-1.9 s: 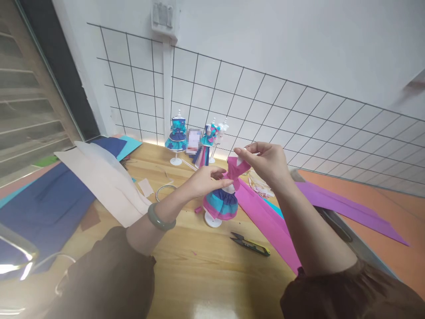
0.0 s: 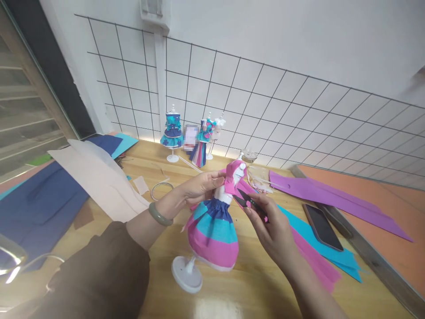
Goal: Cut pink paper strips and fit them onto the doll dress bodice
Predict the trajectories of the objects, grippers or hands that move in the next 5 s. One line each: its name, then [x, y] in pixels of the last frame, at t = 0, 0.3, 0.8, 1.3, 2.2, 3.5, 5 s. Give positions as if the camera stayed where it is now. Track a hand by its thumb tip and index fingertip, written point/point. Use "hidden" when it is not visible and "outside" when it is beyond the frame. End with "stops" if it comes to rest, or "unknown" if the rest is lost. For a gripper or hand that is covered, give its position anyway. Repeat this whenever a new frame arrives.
doll mannequin with pink bodice and striped skirt: [217, 220] [218, 220] [216, 221] [214, 221] [211, 220] [198, 171] [230, 187]
black and yellow thread snips: [251, 204] [252, 204] [251, 205] [246, 203] [244, 206] [227, 228] [237, 226]
left hand: [228, 179]/[238, 177] [229, 182]/[237, 178] [229, 184]/[238, 178] [228, 186]/[238, 178] [227, 187]/[235, 182] [204, 157]/[197, 145] [248, 204]/[238, 168]
right hand: [247, 210]/[247, 198] [248, 210]/[248, 198] [247, 210]/[246, 196] [247, 213]/[245, 199] [247, 216]/[247, 203] [227, 216]/[220, 213] [265, 170]/[257, 169]

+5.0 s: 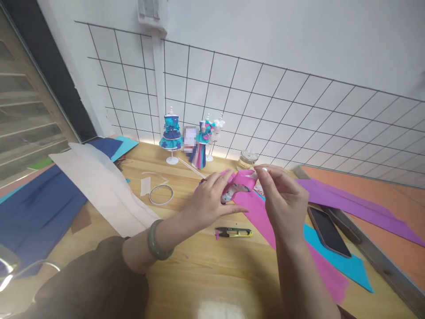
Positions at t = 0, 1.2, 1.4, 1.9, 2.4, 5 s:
doll mannequin with pink bodice and striped skirt: [227, 191] [224, 206] [222, 204] [220, 189] stops
small pink paper offcut: [195, 221] [195, 221] [195, 221] [195, 221] [195, 221] [188, 204]
left hand: [247, 209]/[236, 171] [234, 197]/[236, 180] [233, 200]/[235, 177] [223, 179]/[217, 164] [226, 183]/[219, 166] [186, 204]/[182, 199]
right hand: [263, 174]/[255, 172] [269, 167]/[258, 164] [268, 168]/[258, 163] [238, 177]/[239, 164] [229, 181]/[225, 172] [253, 200]/[252, 194]

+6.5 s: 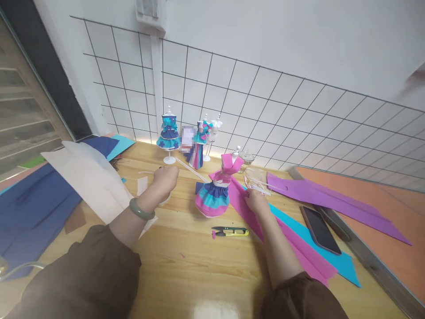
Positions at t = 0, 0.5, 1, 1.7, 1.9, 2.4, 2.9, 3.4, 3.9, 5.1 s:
long pink paper strip: [287, 236] [287, 236] [287, 236] [287, 236] [287, 236] [288, 241] [288, 239] [290, 242] [257, 226] [275, 228]
right hand: [247, 198]/[244, 197] [248, 198]/[243, 197] [244, 196]/[241, 199] [242, 197]/[242, 196] [242, 197]/[241, 198] [248, 195]/[247, 197] [250, 196]/[248, 198] [249, 197]/[248, 199] [245, 195]/[245, 192] [267, 203]/[258, 201]

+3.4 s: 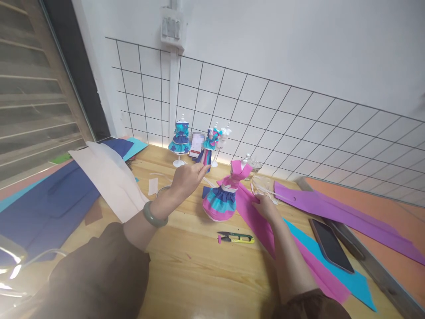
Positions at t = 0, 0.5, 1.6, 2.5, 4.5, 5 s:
long pink paper strip: [297, 248] [264, 229] [280, 228] [284, 236] [298, 280] [298, 280]
left hand: [209, 167]/[201, 175] [198, 184]/[197, 186] [177, 193]/[178, 198] [180, 195]/[182, 199] [182, 198]/[184, 201] [182, 199]/[184, 202]
right hand: [256, 205]/[255, 207] [252, 202]/[252, 200] [274, 211]/[265, 209] [274, 214]/[273, 217] unknown

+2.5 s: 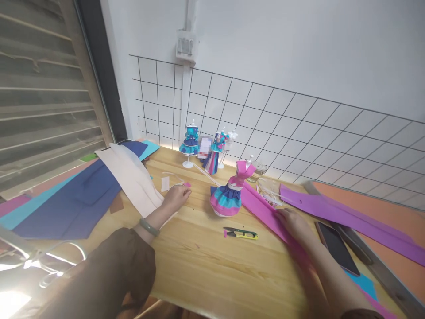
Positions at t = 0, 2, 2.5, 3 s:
long pink paper strip: [282, 226] [281, 238] stops
long turquoise paper strip: [362, 284] hidden hidden [343, 189]

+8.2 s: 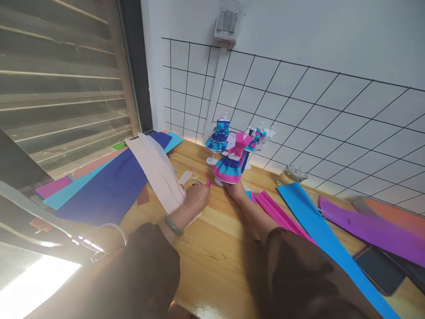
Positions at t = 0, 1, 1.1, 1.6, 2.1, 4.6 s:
long pink paper strip: [282, 218] [304, 240] [307, 241] [317, 248] [325, 258] [325, 258]
long turquoise paper strip: [325, 239] [325, 239] [325, 239] [325, 239] [332, 244] [393, 229]
left hand: [207, 192]/[206, 197] [230, 206]/[226, 209] [231, 207]/[227, 210] [232, 208]/[229, 212] [231, 209]/[228, 213] [232, 209]/[233, 210]
right hand: [223, 180]/[225, 168] [311, 249]/[309, 242] [315, 251]/[312, 244] [318, 247]/[315, 244] [336, 251]/[337, 247] [392, 228]/[381, 229]

